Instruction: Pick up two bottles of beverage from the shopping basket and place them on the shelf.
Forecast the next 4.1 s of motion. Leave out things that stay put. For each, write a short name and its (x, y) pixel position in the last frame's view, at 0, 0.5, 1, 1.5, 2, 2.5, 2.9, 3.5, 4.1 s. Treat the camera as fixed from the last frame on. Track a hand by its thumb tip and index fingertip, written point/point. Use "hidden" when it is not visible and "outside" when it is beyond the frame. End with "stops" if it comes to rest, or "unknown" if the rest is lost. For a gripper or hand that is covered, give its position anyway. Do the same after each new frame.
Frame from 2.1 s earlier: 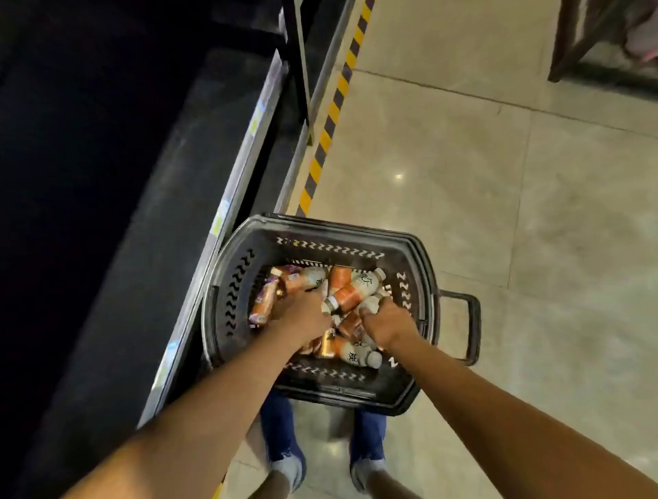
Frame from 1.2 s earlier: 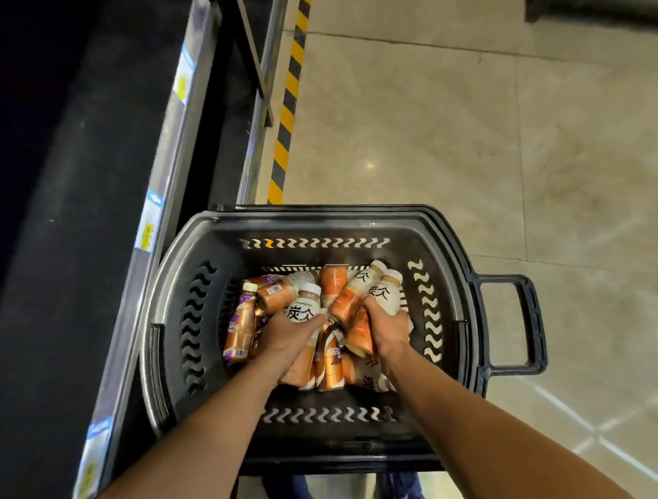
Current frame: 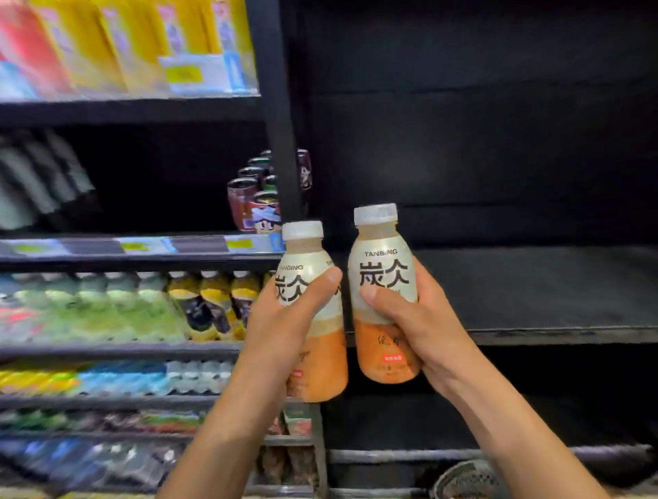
white and orange Tanbing bottle: (311, 312) outside outside (68, 169) (109, 162) (131, 158) stops
white and orange Tanbing bottle: (383, 294) outside (55, 190) (122, 171) (158, 164) (165, 158) stops
left hand: (341, 279)/(334, 272) outside/(21, 249) (43, 181)/(73, 187) (123, 169)/(135, 169) (157, 162)/(157, 160) (170, 159)/(169, 161) (174, 157)/(171, 161) (157, 153)/(152, 161) (85, 210)/(115, 223)
right hand: (364, 293)/(367, 262) outside/(34, 238) (50, 183)/(84, 180) (124, 172)/(142, 160) (156, 168)/(187, 153) (172, 164)/(200, 153) (175, 164)/(202, 153) (187, 165)/(205, 164) (124, 215)/(142, 237)

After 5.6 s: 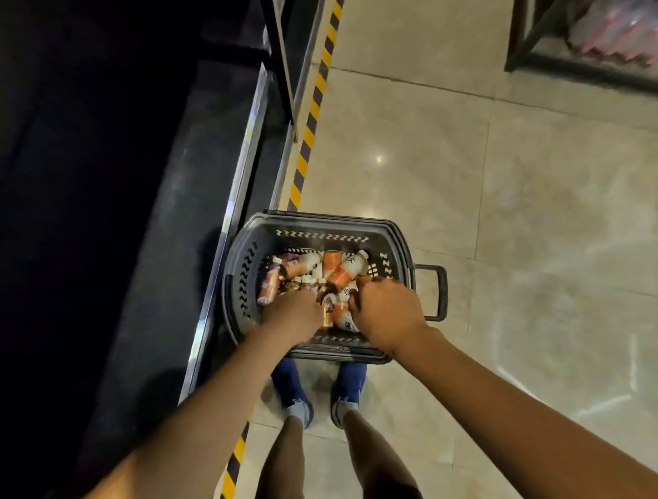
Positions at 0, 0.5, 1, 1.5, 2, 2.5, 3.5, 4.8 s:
purple and orange Nescafe bottle: hidden (307, 293) (307, 293) (308, 294) (316, 280) (241, 164) hidden hidden
white and orange Tanbing bottle: (347, 271) (347, 271) (349, 266) (343, 273) (352, 275) (404, 141) hidden hidden
left hand: (315, 300)/(311, 315) (316, 290)/(303, 294) (320, 292)/(301, 296) (317, 287)/(304, 296) (329, 257)/(321, 267) (277, 74)/(263, 120) unknown
right hand: (352, 296)/(361, 295) (333, 275)/(349, 279) (337, 254)/(363, 271) (335, 259)/(355, 268) (339, 269)/(345, 266) (353, 120)/(378, 97) unknown

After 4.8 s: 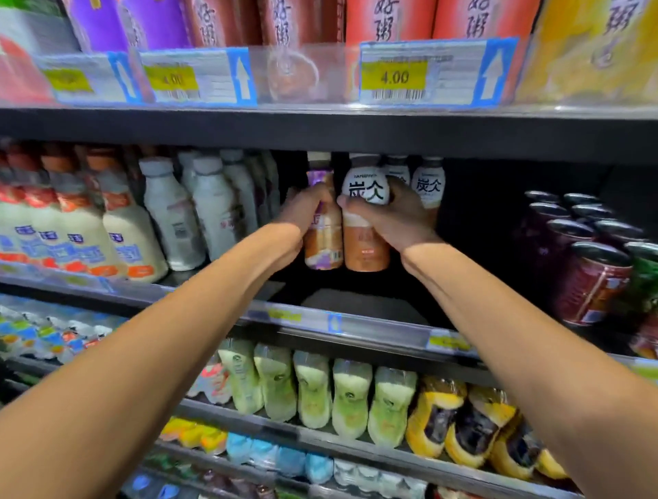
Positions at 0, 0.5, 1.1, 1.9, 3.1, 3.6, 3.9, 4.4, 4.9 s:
purple and orange Nescafe bottle: (322, 213) (330, 198) (333, 188) (335, 184) hidden hidden hidden hidden hidden
white and orange Tanbing bottle: (366, 213) (364, 199) (362, 191) (362, 187) hidden hidden hidden hidden hidden
left hand: (334, 197)/(325, 200) (344, 192)/(330, 191) (340, 185)/(323, 179) (340, 182)/(324, 182) outside outside outside outside outside
right hand: (336, 202)/(357, 194) (338, 201)/(369, 181) (348, 194)/(380, 169) (356, 190)/(379, 169) outside unknown

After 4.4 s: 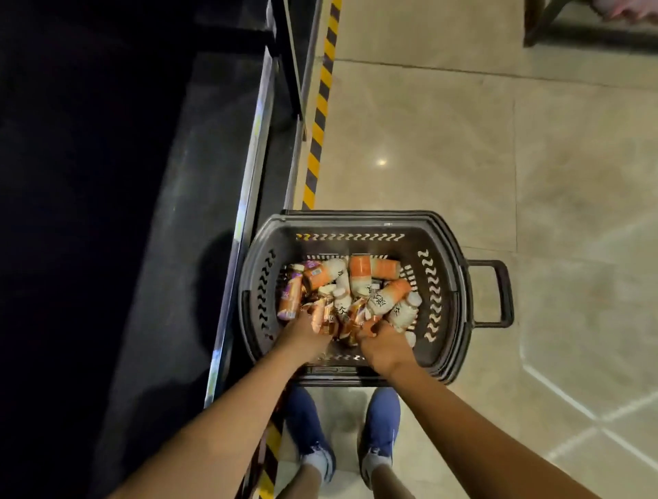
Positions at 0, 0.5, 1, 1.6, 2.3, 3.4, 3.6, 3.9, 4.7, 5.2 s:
brown and orange Nescafe bottle: (356, 318) (356, 318) (365, 302) hidden hidden hidden hidden hidden hidden hidden
left hand: (331, 336)/(318, 325) (333, 316)/(311, 307) (346, 302)/(337, 292) unknown
right hand: (357, 331)/(366, 332) (340, 310)/(364, 311) (352, 293)/(365, 287) unknown

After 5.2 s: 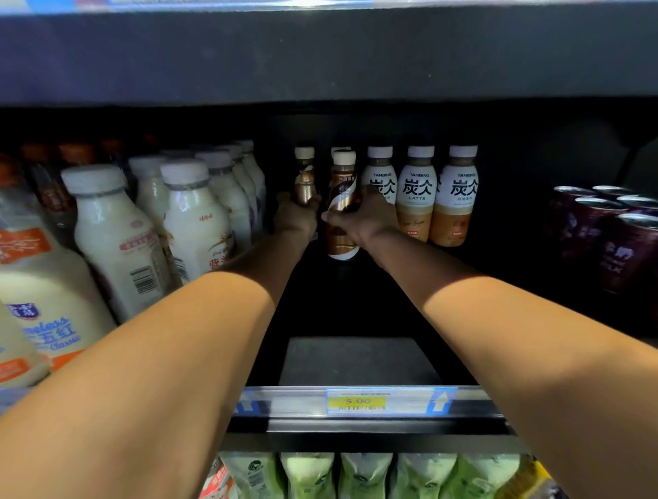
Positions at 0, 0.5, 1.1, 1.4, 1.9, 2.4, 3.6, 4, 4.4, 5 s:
brown and orange Nescafe bottle: (305, 193) (305, 192) (317, 177) stops
left hand: (317, 196)/(297, 196) (319, 199)/(296, 196) (336, 216)/(323, 223) (547, 303)/(485, 340) outside outside outside outside outside outside
right hand: (322, 214)/(351, 196) (318, 212)/(351, 195) (353, 194)/(370, 218) (525, 298)/(557, 340) unknown

